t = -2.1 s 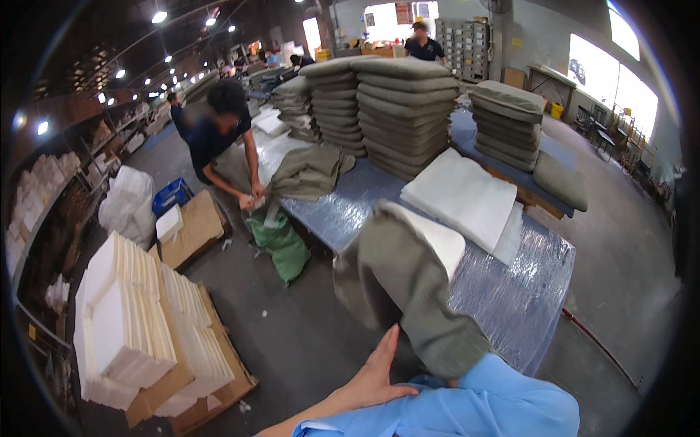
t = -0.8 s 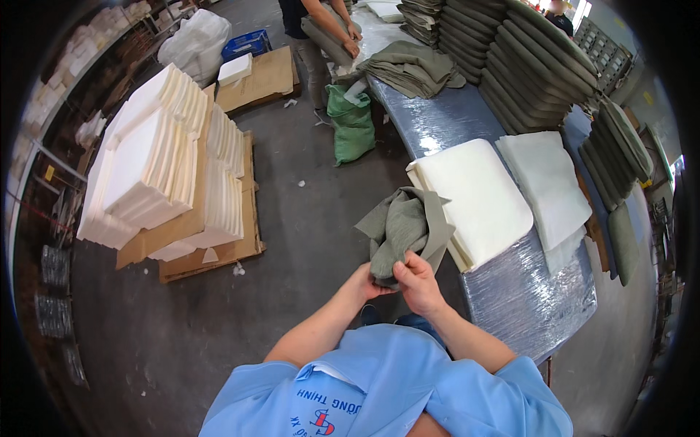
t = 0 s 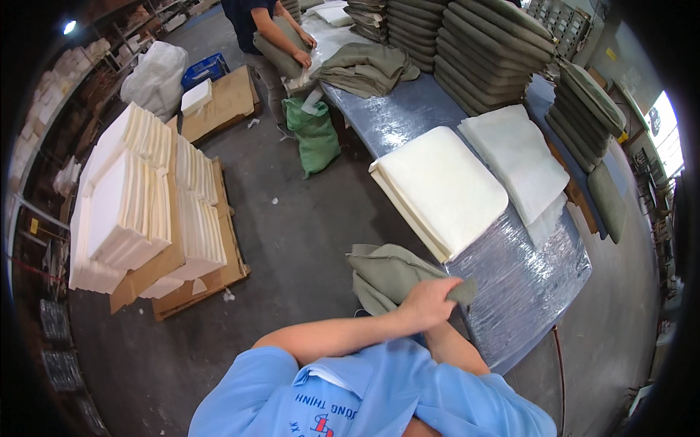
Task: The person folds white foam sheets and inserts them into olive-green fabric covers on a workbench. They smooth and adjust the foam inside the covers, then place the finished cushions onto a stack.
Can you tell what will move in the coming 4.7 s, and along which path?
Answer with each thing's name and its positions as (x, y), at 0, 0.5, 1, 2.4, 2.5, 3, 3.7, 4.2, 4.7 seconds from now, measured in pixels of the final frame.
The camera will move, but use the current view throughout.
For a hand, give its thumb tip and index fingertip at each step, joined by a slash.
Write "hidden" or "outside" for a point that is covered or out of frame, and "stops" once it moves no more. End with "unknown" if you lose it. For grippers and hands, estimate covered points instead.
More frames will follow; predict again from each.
olive-green fabric cushion cover: (396, 275) (426, 265) (435, 285) (349, 280) (357, 290) (322, 332) (341, 323) (462, 302) (544, 295)
left hand: (449, 299)/(461, 277) (412, 295)/(410, 232) (412, 295)/(414, 285) (331, 300)/(332, 293) (320, 306)/(319, 300) (292, 328)/(285, 328) (287, 356)/(284, 356) (382, 314)/(407, 297) (523, 258)/(534, 253)
right hand: (397, 281)/(391, 274) (434, 253)/(426, 236) (436, 279)/(432, 256) (371, 248)/(370, 241) (392, 244)/(381, 234) (388, 289)/(387, 287) (396, 315)/(395, 315) (551, 342)/(544, 348) (606, 300)/(598, 303)

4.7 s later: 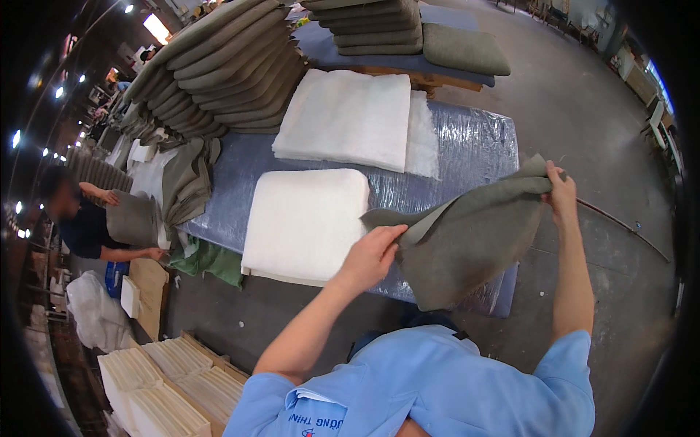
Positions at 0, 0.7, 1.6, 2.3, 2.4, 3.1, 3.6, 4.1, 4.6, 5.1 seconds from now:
olive-green fabric cushion cover: (468, 235) (455, 217) (455, 217) (455, 217) (455, 217) (455, 217) (460, 225) (472, 225) (470, 234) (474, 236)
white batting-wrapped foam pad: (305, 224) (308, 228) (306, 201) (312, 253) (317, 251) (314, 243) (311, 236) (310, 238) (315, 244) (322, 257)
left hand: (395, 251)/(404, 232) (246, 225)/(246, 226) (218, 209)/(229, 201) (205, 240)/(219, 231) (207, 239)/(222, 231) (309, 255)/(294, 217) (308, 240)/(296, 203) (310, 246)/(301, 208) (311, 253)/(306, 216) (301, 285)/(305, 249)
right hand: (548, 162)/(542, 169) (368, 221)/(369, 227) (416, 186)/(390, 182) (404, 205)/(372, 204) (413, 204)/(380, 202) (404, 204)/(377, 198) (408, 260)/(418, 252) (443, 256)/(446, 263) (440, 249)/(449, 251) (448, 197)/(455, 199)

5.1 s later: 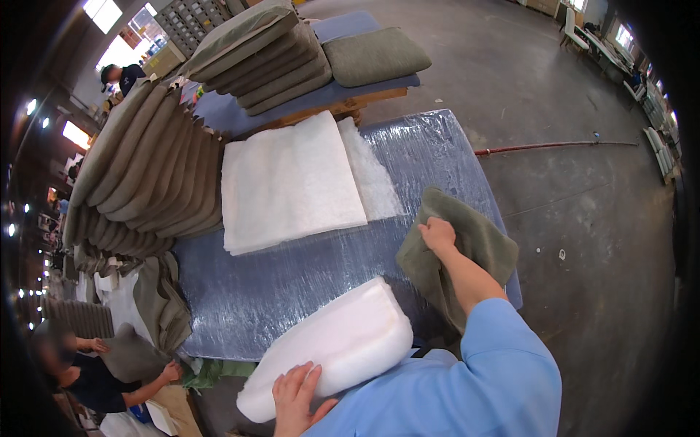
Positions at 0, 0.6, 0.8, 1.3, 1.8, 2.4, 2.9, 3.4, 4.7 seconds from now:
olive-green fabric cushion cover: (459, 251) (435, 253) (424, 254) (378, 235) (323, 208) (304, 279) (363, 281) (307, 377) (286, 354)
white batting-wrapped foam pad: (328, 347) (345, 335) stops
left hand: (329, 400)/(316, 371) (365, 219)/(384, 244) (369, 223)/(385, 233) (355, 163)/(374, 167) (146, 272)/(176, 251) (206, 346)/(214, 327) (248, 395)/(237, 343) (238, 407)/(246, 385) (278, 403)/(278, 397)
right hand: (420, 227)/(428, 224) (388, 272)/(389, 267) (383, 300)/(381, 297) (447, 236)/(448, 197) (407, 153)/(397, 129) (369, 149)/(337, 123) (366, 93)/(327, 1) (191, 385)/(215, 375) (244, 379)/(250, 376)

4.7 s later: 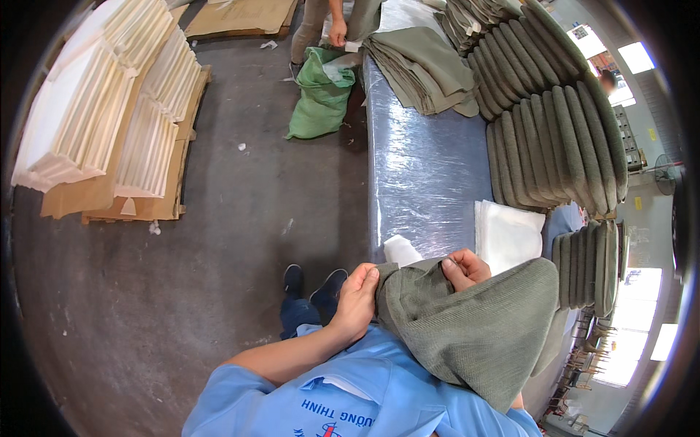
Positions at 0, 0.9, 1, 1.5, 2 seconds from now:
olive-green fabric cushion cover: (470, 328) (474, 331) (497, 344) (458, 335) (455, 324)
left hand: (376, 269)/(387, 274) (401, 265)/(410, 260) (407, 266)/(415, 262) (408, 263)/(414, 259) (402, 259)/(408, 256)
right hand: (444, 261)/(441, 265) (531, 385)/(537, 363) (577, 405)/(593, 382) (509, 280)/(502, 278) (449, 243)/(448, 252)

